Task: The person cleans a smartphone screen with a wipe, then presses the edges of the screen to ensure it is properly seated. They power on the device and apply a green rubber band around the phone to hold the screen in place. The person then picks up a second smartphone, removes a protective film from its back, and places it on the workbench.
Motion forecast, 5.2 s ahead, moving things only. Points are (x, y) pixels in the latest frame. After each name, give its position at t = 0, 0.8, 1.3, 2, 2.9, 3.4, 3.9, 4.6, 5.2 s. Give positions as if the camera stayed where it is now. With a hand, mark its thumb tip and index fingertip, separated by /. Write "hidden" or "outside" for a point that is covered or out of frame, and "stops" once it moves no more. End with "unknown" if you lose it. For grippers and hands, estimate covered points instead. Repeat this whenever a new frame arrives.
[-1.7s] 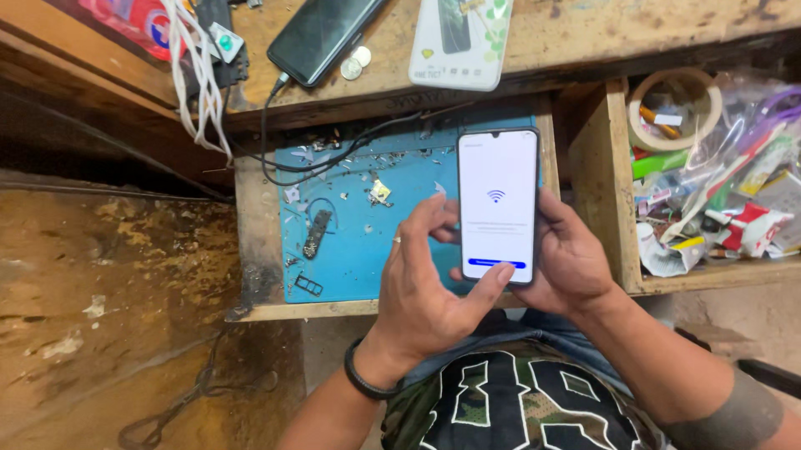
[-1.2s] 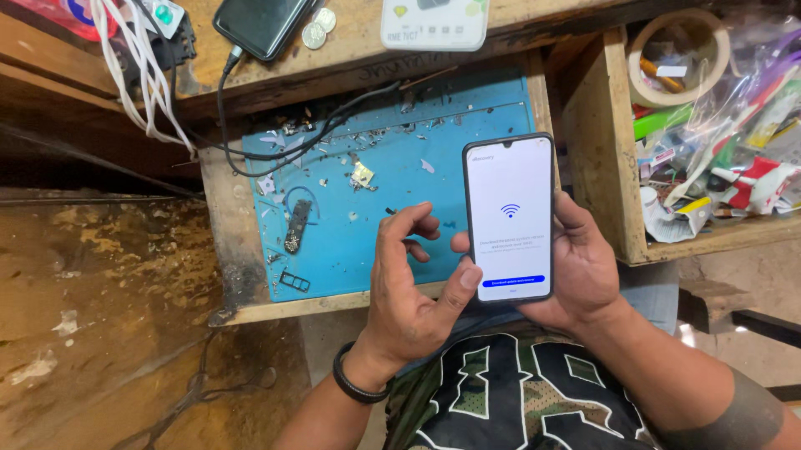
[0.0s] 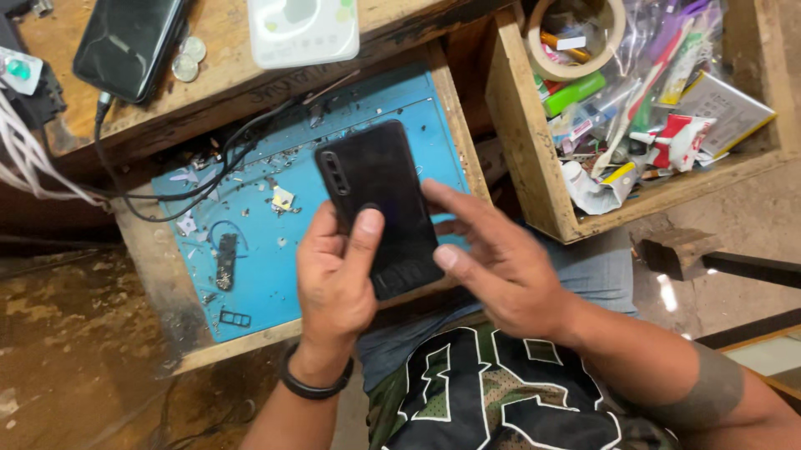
black smartphone with triple camera: (380, 209) (372, 177) (382, 189) (385, 193) (398, 191) (398, 194) (394, 203) (390, 212) (392, 199)
thin dark metal pry tool: hidden hidden hidden (615, 106) (458, 145) (455, 143) (443, 147) (445, 149) (459, 209)
left hand: (371, 215)/(377, 188) (384, 163)/(370, 112) (394, 173)/(381, 112) (392, 168)/(388, 113) (408, 167)/(406, 128) (409, 170)/(402, 123) (403, 172)/(399, 129) (379, 161)/(413, 155) (332, 142)/(385, 118)
right hand: (450, 254)/(437, 189) (589, 166)/(590, 154) (599, 178)/(592, 158) (617, 108)/(621, 106) (443, 145)/(445, 122) (437, 144)/(446, 129) (433, 146)/(436, 139) (448, 139)/(436, 134) (445, 225)/(439, 198)

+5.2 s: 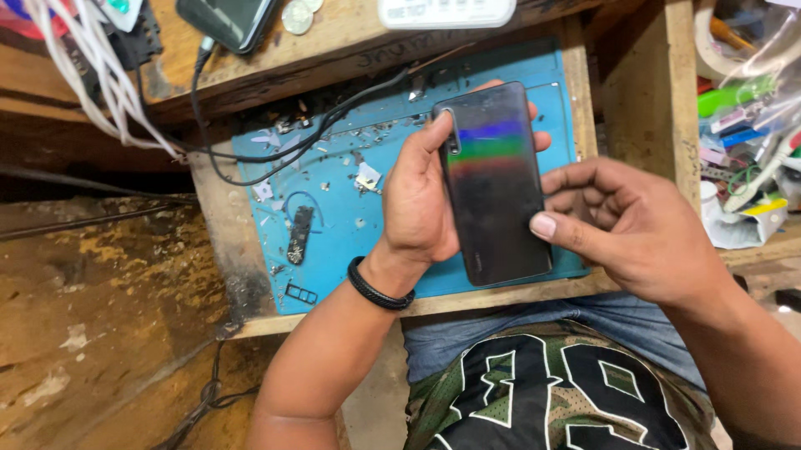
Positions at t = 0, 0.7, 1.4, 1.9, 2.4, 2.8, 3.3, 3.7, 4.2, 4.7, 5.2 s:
black smartphone with triple camera: (493, 185) (498, 185) (495, 188) (490, 190) (501, 188) (506, 189) (504, 189) (505, 190) (505, 194) stops
thin dark metal pry tool: (567, 206) (583, 214) (578, 217) (574, 218) (590, 128) (577, 129) (576, 134) (571, 136) (564, 138) (560, 138) (575, 152)
left hand: (441, 113)/(505, 92) (489, 173)/(512, 112) (482, 168)/(513, 114) (484, 163)/(509, 113) (512, 154)/(523, 109) (518, 156)/(521, 118) (518, 156)/(520, 110) (525, 164)/(517, 120) (522, 160)/(519, 114) (512, 150)/(531, 118) (517, 181)/(492, 123)
right hand: (548, 222)/(543, 191) (550, 224)/(544, 201) (545, 228)/(541, 206) (542, 223)/(544, 200) (587, 134)/(586, 119) (572, 135)/(578, 118) (566, 133)/(578, 117) (563, 133)/(573, 125) (561, 135)/(561, 130) (570, 136)/(556, 127) (571, 153)/(563, 125)

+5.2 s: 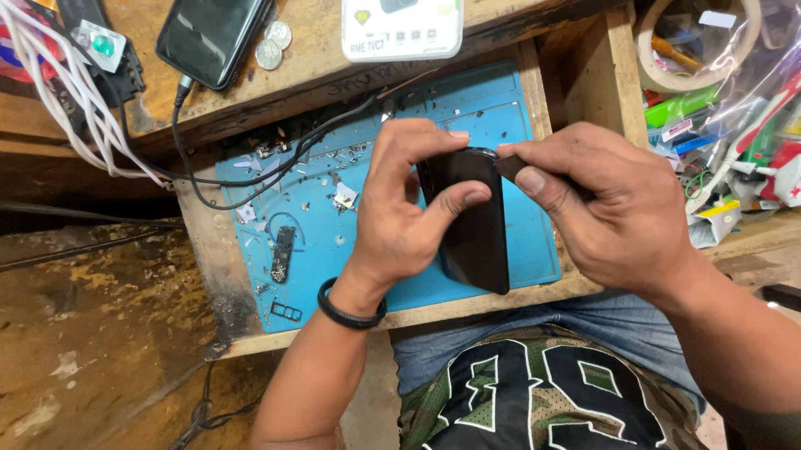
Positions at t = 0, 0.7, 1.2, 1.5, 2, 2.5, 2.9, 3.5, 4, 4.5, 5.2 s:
black smartphone with triple camera: (468, 217) (466, 237) (476, 239) (460, 249) (446, 242) (437, 243) (425, 235) (454, 249) (461, 246) (453, 248) (447, 242)
thin dark metal pry tool: (526, 172) (503, 204) (495, 219) (514, 205) (498, 225) (493, 257) (497, 275) (563, 249) (559, 251) (556, 253) (547, 258)
left hand: (479, 199)/(452, 148) (507, 251)/(457, 186) (499, 251)/(441, 207) (476, 250)/(457, 203) (434, 221)/(426, 216) (432, 255)/(412, 248) (395, 241)/(386, 231) (493, 293)/(498, 255) (476, 282)/(475, 277) (473, 277)/(468, 276) (485, 278)/(487, 268)
right hand: (522, 173)/(513, 148) (511, 216)/(486, 181) (491, 221)/(482, 197) (481, 228)/(482, 182) (463, 248)/(444, 182) (475, 288)/(460, 213) (476, 287)/(468, 251) (533, 258)/(516, 229) (527, 269)/(511, 226) (530, 267)/(518, 236) (519, 267)/(517, 234)

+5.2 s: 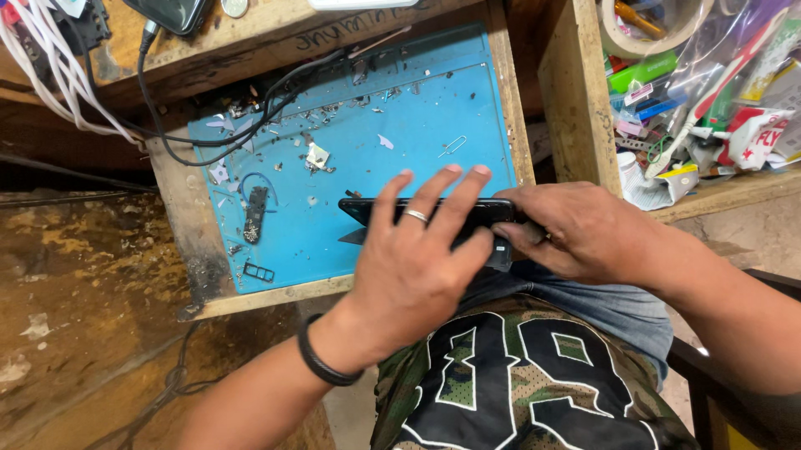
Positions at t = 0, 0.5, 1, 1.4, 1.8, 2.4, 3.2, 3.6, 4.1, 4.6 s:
black smartphone with triple camera: (431, 214) (430, 214) (432, 214) (432, 215) (460, 186) (393, 190) (412, 181) (418, 173) (419, 174) (421, 179)
thin dark metal pry tool: (532, 230) (530, 232) (529, 231) (531, 229) (550, 185) hidden hidden hidden hidden hidden
left hand: (468, 249)/(471, 239) (476, 259)/(475, 250) (473, 262)/(468, 259) (471, 272)/(464, 268) (437, 235)/(445, 215) (423, 232)/(420, 215) (425, 234)/(424, 211) (434, 234)/(433, 220) (427, 241)/(429, 209) (425, 252)/(426, 231)
right hand: (505, 239)/(503, 206) (509, 243)/(504, 213) (506, 245)/(509, 222) (508, 240)/(509, 216) (511, 207)/(503, 167) (464, 207)/(420, 198) (470, 201)/(426, 173) (468, 180)/(435, 130) (462, 188)/(427, 135) (454, 198)/(458, 171)

